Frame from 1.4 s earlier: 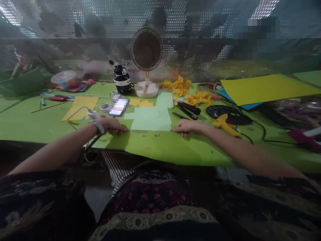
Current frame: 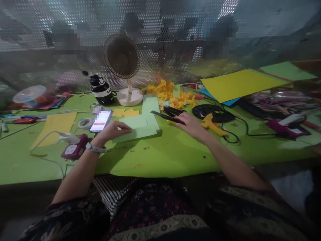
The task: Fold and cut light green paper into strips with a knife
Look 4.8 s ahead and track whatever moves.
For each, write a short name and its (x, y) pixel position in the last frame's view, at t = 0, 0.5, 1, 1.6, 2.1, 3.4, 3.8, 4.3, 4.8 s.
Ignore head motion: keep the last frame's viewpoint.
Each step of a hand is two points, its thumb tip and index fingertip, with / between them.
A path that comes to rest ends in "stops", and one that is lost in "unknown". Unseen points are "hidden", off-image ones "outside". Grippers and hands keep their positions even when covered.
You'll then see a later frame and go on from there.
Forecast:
yellow and black utility knife: (168, 118) (169, 123) (166, 126) (164, 127) (164, 128) stops
left hand: (131, 131)/(131, 130) (128, 129)/(127, 129) (128, 127)/(127, 127) (143, 141)/(146, 127) (144, 141)/(146, 127) (148, 141)/(147, 125) stops
right hand: (175, 123)/(172, 119) (177, 127)/(171, 122) (172, 127)/(169, 125) (169, 128)/(164, 126) (168, 129)/(164, 127) (170, 128)/(165, 126) (171, 129)/(166, 127) (173, 130)/(168, 129) (170, 132)/(164, 128)

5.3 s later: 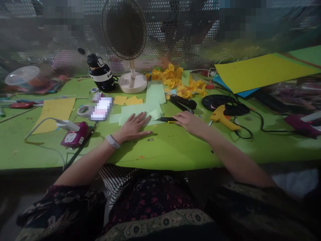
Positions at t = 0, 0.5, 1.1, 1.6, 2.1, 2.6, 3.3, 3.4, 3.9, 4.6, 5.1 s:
yellow and black utility knife: (170, 120) (167, 120) (164, 121) (163, 121) (161, 121) (158, 123) (157, 122) (156, 122) (154, 122) (154, 122) (152, 122)
left hand: (152, 133)/(151, 116) (152, 133)/(150, 114) (151, 133)/(150, 114) (142, 134)/(141, 116) (142, 136)/(142, 118) unknown
right hand: (175, 121)/(169, 118) (173, 122)/(166, 119) (170, 123)/(165, 120) (170, 123)/(166, 119) (167, 124)/(162, 119) (164, 124)/(159, 120) (163, 124)/(158, 121) (162, 123)/(157, 120) (161, 122)/(155, 120) (159, 123)/(153, 120) (157, 124)/(152, 121)

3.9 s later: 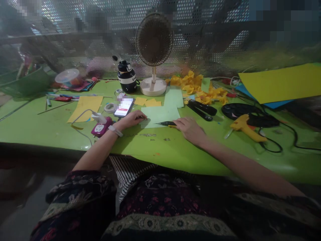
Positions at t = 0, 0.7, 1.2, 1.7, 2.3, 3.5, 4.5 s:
yellow and black utility knife: (171, 124) (170, 124) (167, 124) (165, 126) (160, 124) (157, 125) (165, 137)
right hand: (177, 125)/(171, 122) (176, 125)/(170, 123) (173, 126)/(168, 123) (172, 126)/(166, 124) (168, 127)/(162, 124) (168, 126)/(159, 124) (171, 124)/(170, 121)

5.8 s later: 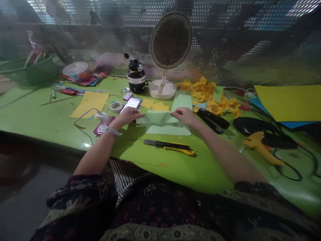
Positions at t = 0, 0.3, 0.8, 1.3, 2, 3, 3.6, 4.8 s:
light green paper strips: (159, 118) (157, 118) (157, 120) (157, 117) (156, 114) (157, 116) hidden (184, 106)
left hand: (145, 115)/(138, 119) (144, 119)/(136, 121) (144, 123)/(141, 121) (144, 115)/(140, 112) (144, 117)/(141, 111) (147, 120)/(148, 109) (146, 114)/(144, 105) (153, 136)/(155, 121)
right hand: (169, 113)/(174, 117) (169, 116)/(172, 118) (170, 119)/(172, 118) (170, 111)/(175, 112) (169, 111)/(176, 112) (167, 117)/(167, 112) unknown

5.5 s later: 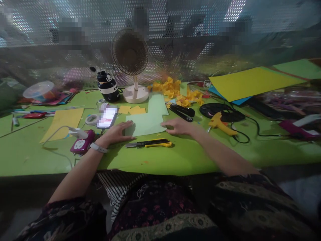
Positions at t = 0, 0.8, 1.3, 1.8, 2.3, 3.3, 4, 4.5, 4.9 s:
light green paper sheet: (145, 125) (145, 120) (142, 114) (141, 111) (141, 112) (144, 111) (142, 111) (140, 111) (139, 110)
left hand: (134, 139)/(135, 125) (132, 127)/(128, 126) (154, 148)/(153, 128) (155, 151)/(152, 126) unknown
right hand: (167, 131)/(160, 128) (162, 124)/(167, 127) (163, 125)/(161, 119) (164, 150)/(154, 128) (163, 151)/(153, 128) (161, 150)/(150, 131) (162, 153)/(151, 129) (163, 145)/(152, 126) (162, 147)/(152, 127)

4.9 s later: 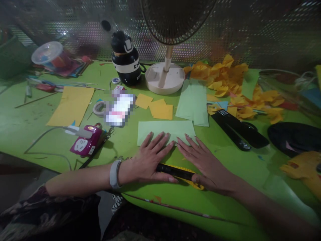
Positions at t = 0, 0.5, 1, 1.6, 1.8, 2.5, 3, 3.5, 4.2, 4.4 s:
right hand: (187, 184)/(176, 143) (182, 179)/(173, 142) (179, 175)/(172, 140) (177, 172)/(172, 140) (177, 173)/(172, 140) (176, 171)/(171, 140) (179, 169)/(173, 141) (180, 169)/(173, 141) (177, 169)/(170, 140) (180, 163)/(174, 139)

